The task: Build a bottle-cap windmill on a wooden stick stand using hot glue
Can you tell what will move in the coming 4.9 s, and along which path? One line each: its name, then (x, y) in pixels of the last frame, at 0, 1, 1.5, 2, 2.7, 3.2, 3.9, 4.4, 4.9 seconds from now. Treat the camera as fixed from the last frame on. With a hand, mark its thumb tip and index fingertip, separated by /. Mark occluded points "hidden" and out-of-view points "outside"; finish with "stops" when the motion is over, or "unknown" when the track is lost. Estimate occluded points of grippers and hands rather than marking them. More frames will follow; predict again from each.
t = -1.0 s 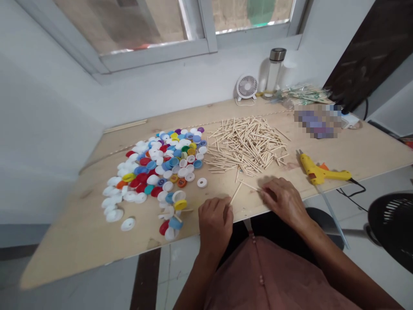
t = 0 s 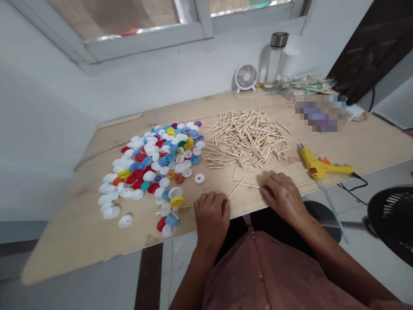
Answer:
thin wooden stick: (236, 189) (241, 191) stops
thin wooden stick: (248, 184) (252, 186) (252, 186) (252, 185) (252, 192) (251, 197) (244, 206) (230, 216) (232, 227)
left hand: (225, 202)/(227, 204) (232, 203)/(234, 207) (240, 191)/(242, 194) (239, 192)/(242, 195) (242, 188)/(242, 185) (241, 187)/(242, 196) (231, 187)/(234, 199) (228, 187)/(232, 196) (239, 207)/(240, 193)
right hand: (262, 188)/(263, 189) (263, 192)/(266, 196) (261, 191)/(263, 195) (262, 192)/(264, 195) (260, 198)/(262, 204) (262, 203)/(264, 211) (266, 203)/(264, 207) (329, 168)/(326, 166) (328, 176)/(316, 158)

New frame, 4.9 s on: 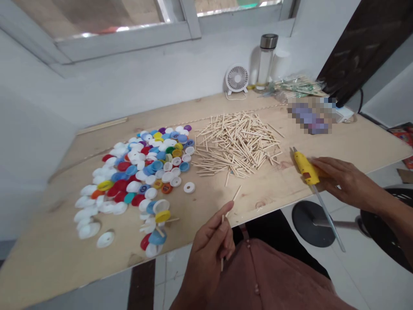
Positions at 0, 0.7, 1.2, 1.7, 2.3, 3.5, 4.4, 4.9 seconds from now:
yellow hot glue gun: (307, 170) (317, 168) (309, 180) (290, 190) (268, 201) (265, 199) (270, 195) (272, 198)
thin wooden stick: (223, 245) (215, 216) (226, 214) (237, 212) (237, 208) stops
left hand: (230, 222)/(232, 204) (219, 212)/(223, 202) (226, 215)/(233, 207) (233, 214)/(238, 205) (232, 210)/(236, 201) stops
right hand: (322, 180)/(309, 162) (323, 179)/(318, 166) (302, 189)/(296, 179) unknown

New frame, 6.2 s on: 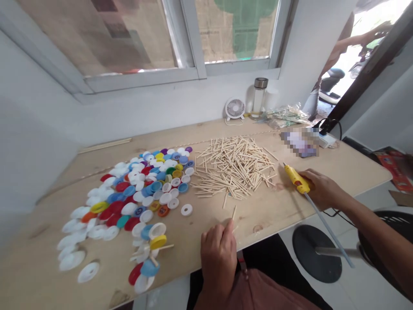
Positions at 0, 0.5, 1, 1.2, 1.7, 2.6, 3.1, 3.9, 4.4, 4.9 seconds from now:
thin wooden stick: (235, 229) (232, 236) (229, 248) (248, 217) (245, 211) (243, 215) stops
left hand: (226, 232)/(234, 222) (226, 233)/(231, 221) (230, 248)/(242, 229) (229, 241)/(232, 223) (230, 227)/(233, 220) stops
right hand: (304, 187)/(294, 175) (311, 183)/(302, 172) (235, 265)/(233, 271) (255, 225)/(251, 230) (252, 219)/(250, 219) (248, 220)/(247, 220) (247, 219)/(246, 219) (246, 220)/(241, 214) stops

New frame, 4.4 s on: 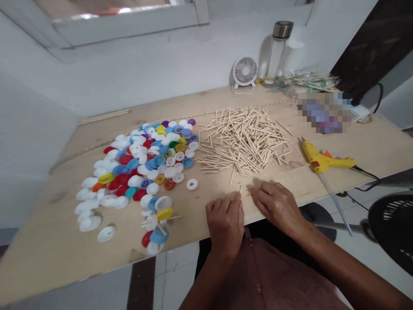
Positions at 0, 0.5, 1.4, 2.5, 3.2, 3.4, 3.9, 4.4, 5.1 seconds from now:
thin wooden stick: (240, 191) (240, 191) (238, 200) stops
thin wooden stick: (249, 192) (249, 192) (256, 197) (256, 200) stops
bottle-cap rotor pieces with stick axles: (157, 225) (157, 225) (157, 225) (157, 225) (157, 225) (136, 231) (120, 234) stops
left hand: (238, 202)/(242, 196) (238, 203)/(241, 196) (234, 220)/(238, 211) (228, 221)/(234, 223) (194, 215)/(197, 203) (182, 215)/(184, 204) (198, 193)/(203, 185) (208, 167)/(213, 167) (213, 166)/(215, 168)
right hand: (254, 196)/(249, 191) (254, 196)/(250, 193) (268, 205)/(264, 202) (273, 206)/(269, 207) (277, 202)/(273, 200) (277, 202)/(273, 199) (276, 200)/(272, 199) stops

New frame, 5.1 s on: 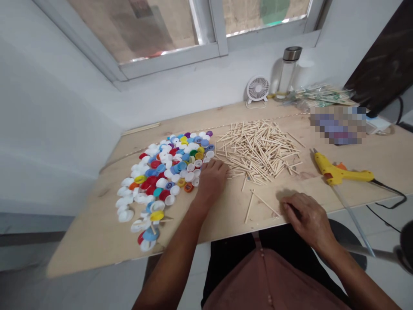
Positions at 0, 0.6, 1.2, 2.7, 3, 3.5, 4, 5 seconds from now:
thin wooden stick: hidden (237, 176) (235, 174) (236, 170) (249, 212) (265, 210) (266, 208) (260, 216)
left hand: (227, 173)/(229, 174) (232, 180)/(233, 182) (224, 178)/(230, 171) (227, 210)/(228, 206) (243, 220)/(250, 218) (230, 199)/(236, 195) (228, 193)/(234, 187) (242, 221)/(246, 224)
right hand: (286, 205)/(282, 205) (286, 205)/(282, 205) (289, 202)/(283, 200) (243, 175)/(237, 169) (253, 212)/(251, 217) (284, 214)/(278, 215) (284, 211)/(279, 211) (279, 218)/(271, 216)

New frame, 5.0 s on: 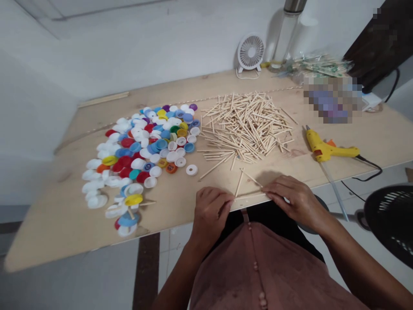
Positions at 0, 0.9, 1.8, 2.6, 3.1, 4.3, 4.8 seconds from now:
yellow hot glue gun: (323, 149) (323, 149) (323, 149) (323, 149) (323, 149) (334, 150) (318, 209)
thin wooden stick: (250, 195) (251, 195) (252, 195) (252, 195) (258, 193) stops
left hand: (231, 200)/(235, 203) (230, 200)/(235, 203) (230, 200)/(235, 203) (231, 201)/(236, 202) (243, 198)/(248, 199) (250, 196)/(252, 200) (250, 194)/(252, 198)
right hand: (269, 196)/(261, 194) (272, 198)/(269, 195) (272, 195)/(270, 196) (273, 193)/(270, 196) (290, 189)/(284, 188) (331, 155)/(332, 148) (311, 217)/(311, 218)

